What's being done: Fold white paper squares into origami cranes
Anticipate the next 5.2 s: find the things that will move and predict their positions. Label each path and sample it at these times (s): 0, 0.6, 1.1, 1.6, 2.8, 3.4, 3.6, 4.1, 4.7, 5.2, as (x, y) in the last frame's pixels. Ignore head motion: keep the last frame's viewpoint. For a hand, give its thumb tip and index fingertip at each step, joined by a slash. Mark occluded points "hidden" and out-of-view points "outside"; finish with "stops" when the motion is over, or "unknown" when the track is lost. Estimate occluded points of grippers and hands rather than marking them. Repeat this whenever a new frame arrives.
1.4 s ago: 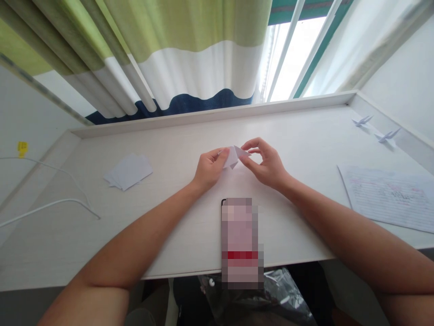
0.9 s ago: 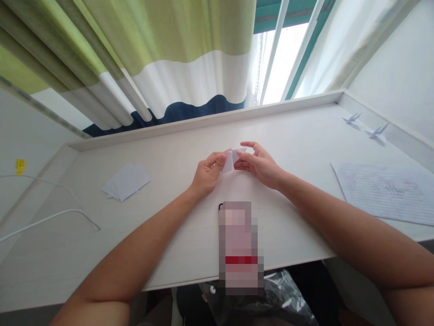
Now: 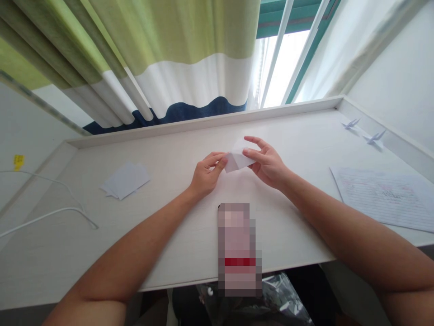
left hand: (228, 159)/(233, 156) (230, 162)/(229, 162) (230, 165)/(232, 161) (230, 164)/(231, 165) (234, 164)/(231, 166) (235, 162)/(225, 165) (235, 165)/(225, 167) (231, 165)/(225, 165) (228, 164)/(230, 161) (230, 160)/(227, 164)
right hand: (242, 149)/(244, 139) (238, 156)/(238, 148) (236, 160)/(236, 150) (239, 153)/(243, 148) (239, 152)/(239, 149) (237, 154)/(241, 155) (236, 157)/(241, 158) (238, 159)/(241, 159) (240, 156)/(240, 152) (240, 151)/(243, 144)

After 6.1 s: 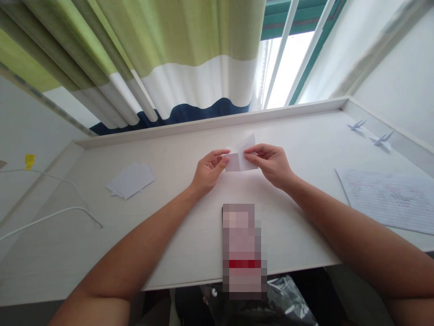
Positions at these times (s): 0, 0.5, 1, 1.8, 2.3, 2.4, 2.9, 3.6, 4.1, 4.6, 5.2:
right hand: (244, 156)/(244, 155) (241, 161)/(240, 149) (240, 162)/(240, 155) (242, 158)/(240, 151) (241, 160)/(239, 152) (239, 161)/(237, 154) (238, 163)/(235, 161) (240, 161)/(238, 155) stops

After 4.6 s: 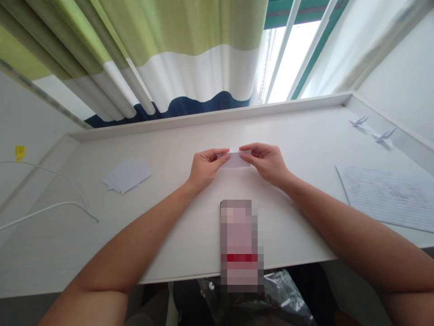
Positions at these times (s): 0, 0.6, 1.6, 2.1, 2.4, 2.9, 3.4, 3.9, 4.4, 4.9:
left hand: (234, 155)/(230, 151) (233, 155)/(229, 149) (233, 154)/(228, 150) (238, 156)/(233, 155) (236, 154)/(234, 155) (236, 154)/(232, 155) (238, 157)/(234, 158) (241, 162)/(234, 161) (235, 156)/(232, 156) (238, 159)/(231, 157)
right hand: (238, 155)/(238, 152) (238, 154)/(238, 149) (237, 153)/(237, 148) (235, 154)/(235, 153) (234, 154)/(234, 153) (234, 157)/(236, 155) (236, 158)/(238, 161) stops

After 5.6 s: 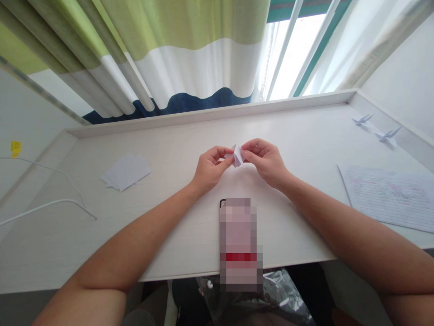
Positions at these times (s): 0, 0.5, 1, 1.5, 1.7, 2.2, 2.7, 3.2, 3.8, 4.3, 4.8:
partly folded white paper square: (237, 157) (234, 159) (234, 160) (235, 162) (236, 162) (235, 162) (235, 163) stops
left hand: (238, 158)/(233, 154) (234, 159)/(233, 159) (236, 157)/(231, 153) (238, 158)/(230, 157) (238, 157)/(234, 156) (238, 156)/(236, 158) (234, 157)/(236, 158) (233, 158)/(236, 160) (233, 151)/(231, 151) (234, 154)/(227, 155) (233, 150)/(224, 149)
right hand: (239, 151)/(243, 151) (236, 155)/(242, 153) (235, 156)/(236, 152) (235, 156)/(240, 158) (237, 156)/(241, 159) (239, 157)/(239, 163) (240, 158)/(238, 163) (238, 159)/(238, 166) (237, 157)/(241, 161) (236, 157)/(240, 162) (234, 158)/(236, 161)

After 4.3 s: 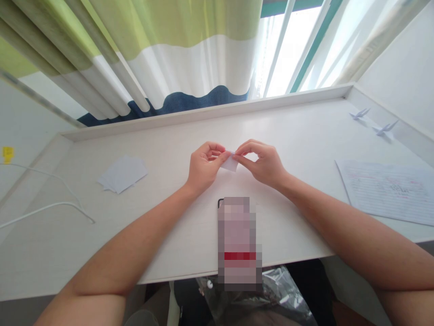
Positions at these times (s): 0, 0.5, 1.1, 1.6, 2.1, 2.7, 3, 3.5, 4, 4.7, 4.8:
partly folded white paper square: (230, 162) (229, 162) (226, 149) (229, 149) (227, 149) (232, 151) (231, 153) (231, 154) (231, 156) (227, 157) (228, 160)
left hand: (231, 153)/(224, 154) (230, 149)/(220, 148) (223, 141)/(225, 152) (227, 149)/(224, 143) (227, 147)/(221, 143) (231, 151)/(220, 156) (232, 154)/(226, 151) (233, 152)/(226, 154) (231, 151)/(226, 154) (231, 152)/(222, 147) (235, 155)/(225, 147)
right hand: (233, 156)/(237, 161) (230, 157)/(233, 160) (233, 160)/(231, 157) (236, 153)/(235, 154) (237, 156)/(234, 156) (238, 151)/(241, 152) (239, 151)/(236, 149) (238, 152)/(237, 147) (240, 158)/(235, 157) stops

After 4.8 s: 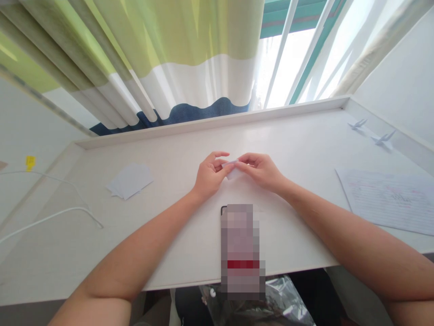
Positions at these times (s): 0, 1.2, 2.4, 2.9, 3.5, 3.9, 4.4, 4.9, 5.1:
partly folded white paper square: (231, 168) (236, 169) (234, 174) (235, 165) (238, 172) (238, 175) stops
left hand: (238, 164)/(228, 156) (236, 167)/(228, 176) (237, 161)/(228, 170) (236, 162)/(231, 170) (234, 169)/(234, 178) (232, 174)/(234, 168) (231, 172)/(233, 173) (231, 173)/(234, 177) (230, 175)/(234, 178)
right hand: (234, 163)/(236, 164) (232, 170)/(238, 175) (230, 186)/(233, 188) (236, 166)/(244, 175) (235, 165)/(238, 172) (239, 171)/(235, 169) (239, 172)/(236, 169) (241, 169)/(240, 172) (244, 172)/(238, 174)

